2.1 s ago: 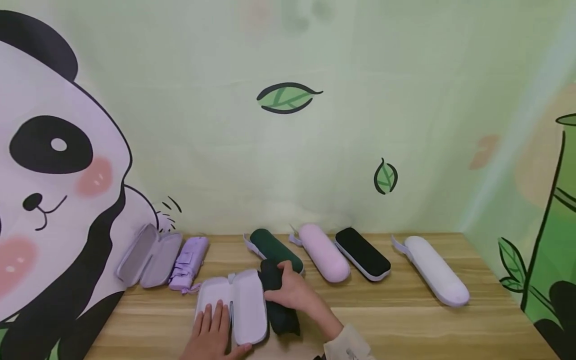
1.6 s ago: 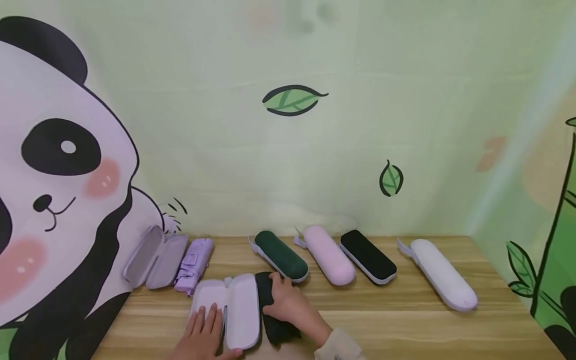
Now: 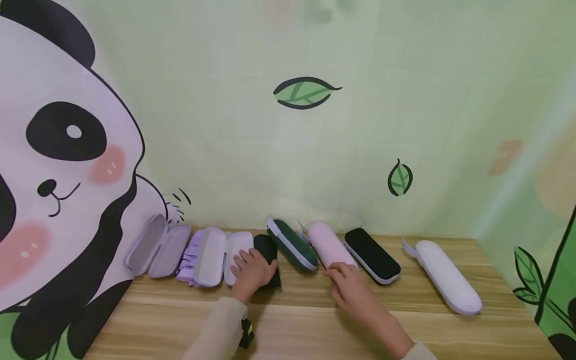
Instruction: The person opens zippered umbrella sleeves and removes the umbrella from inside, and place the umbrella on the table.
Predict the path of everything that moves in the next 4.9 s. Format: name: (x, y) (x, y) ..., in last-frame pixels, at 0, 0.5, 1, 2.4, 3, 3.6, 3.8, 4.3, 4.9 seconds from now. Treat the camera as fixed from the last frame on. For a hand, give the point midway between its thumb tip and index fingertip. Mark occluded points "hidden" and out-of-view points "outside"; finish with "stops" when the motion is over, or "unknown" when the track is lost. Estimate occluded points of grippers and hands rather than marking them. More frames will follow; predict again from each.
dark green zippered case: (293, 245) (293, 245) (293, 245) (298, 267) (295, 312) (294, 321) (293, 321) (292, 319) (294, 310)
left hand: (262, 249) (261, 244) (264, 240) (301, 258) (293, 307) (288, 319) (288, 318) (291, 313) (293, 300)
right hand: (323, 271) (327, 273) (332, 273) (332, 271) (324, 276) (312, 286) (311, 285) (322, 284) (325, 278)

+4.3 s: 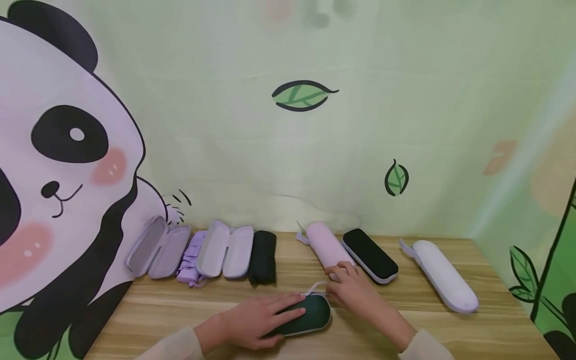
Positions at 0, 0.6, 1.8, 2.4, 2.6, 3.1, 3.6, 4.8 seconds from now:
dark green zippered case: (291, 316) (293, 307) (298, 300) (305, 308) (305, 307) (306, 291) (310, 311) (300, 301)
left hand: (291, 312) (292, 300) (298, 282) (316, 309) (315, 308) (316, 295) (309, 311) (290, 295)
right hand: (321, 283) (324, 278) (318, 286) (322, 283) (320, 288) (327, 298) (336, 287) (337, 290)

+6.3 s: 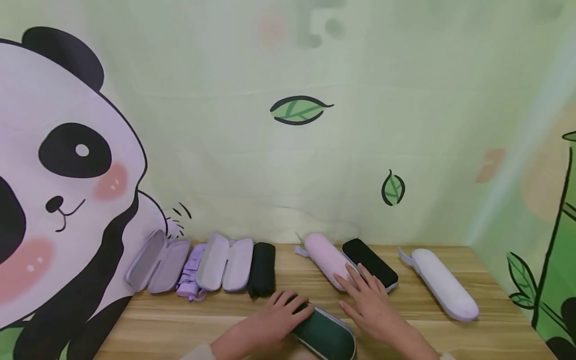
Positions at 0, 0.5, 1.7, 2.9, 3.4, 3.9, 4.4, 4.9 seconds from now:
dark green zippered case: (318, 329) (313, 324) (292, 329) (285, 328) (284, 327) (287, 328) (293, 324) (281, 302)
dark green folded umbrella: hidden hidden (304, 328) (314, 318) (335, 316) (335, 321) (339, 319) (324, 301)
left hand: (302, 310) (328, 335) (279, 330) (283, 332) (276, 336) (298, 322) (338, 301) (317, 287)
right hand: (329, 280) (329, 282) (320, 287) (296, 289) (315, 288) (322, 285) (351, 278) (353, 283)

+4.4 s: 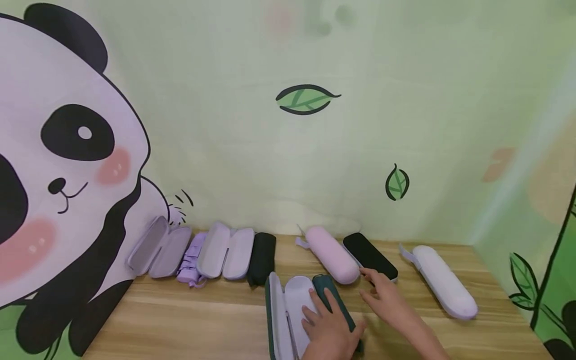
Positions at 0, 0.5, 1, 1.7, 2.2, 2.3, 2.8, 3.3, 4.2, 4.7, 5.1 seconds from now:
dark green zippered case: (291, 315) (280, 293) (278, 261) (278, 254) stops
dark green folded umbrella: (337, 312) (322, 293) (312, 264) (309, 259) stops
pink zippered case: (332, 255) (332, 255) (332, 255) (332, 255) (332, 255) (332, 255) (332, 255) (334, 261) (340, 278) (343, 287) (343, 301)
left hand: (337, 295) (316, 279) (308, 252) (306, 246) (307, 246) (309, 244) (334, 242) (339, 250) (346, 274) (347, 284) (341, 306)
right hand: (351, 272) (352, 277) (352, 289) (343, 303) (351, 288) (354, 282) (364, 271) (362, 270) (357, 274) (357, 276) (350, 280)

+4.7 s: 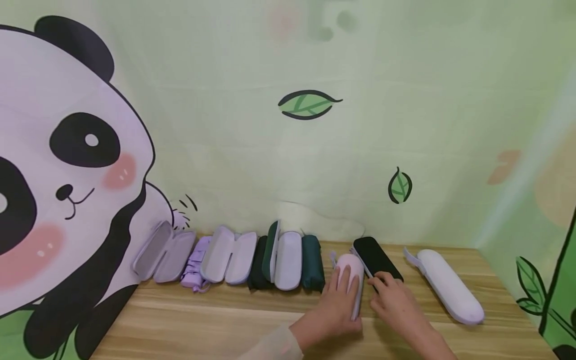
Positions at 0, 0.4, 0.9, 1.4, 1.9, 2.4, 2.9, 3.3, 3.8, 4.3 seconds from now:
pink zippered case: (347, 291) (347, 306) (330, 328) (328, 332) (329, 331) (327, 321) (335, 317) (338, 313) stops
left hand: (351, 289) (345, 310) (326, 335) (324, 340) (325, 340) (324, 326) (337, 315) (341, 310) (343, 305) (338, 315)
right hand: (361, 280) (354, 285) (345, 288) (337, 294) (338, 291) (347, 287) (354, 293) (352, 301) stops

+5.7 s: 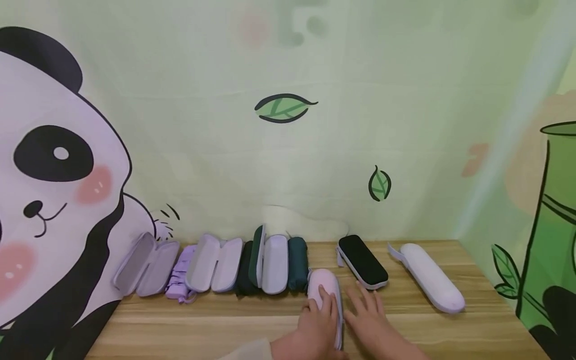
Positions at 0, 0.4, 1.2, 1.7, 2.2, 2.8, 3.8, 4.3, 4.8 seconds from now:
pink zippered case: (326, 310) (328, 316) (332, 334) (311, 312) (309, 313) (316, 307) (319, 295) (331, 325) (326, 328)
left hand: (334, 313) (334, 314) (320, 330) (308, 308) (299, 306) (306, 301) (306, 291) (313, 312) (340, 344)
right hand: (338, 313) (343, 318) (350, 312) (343, 307) (343, 309) (323, 313) (316, 306) (338, 281) (345, 284)

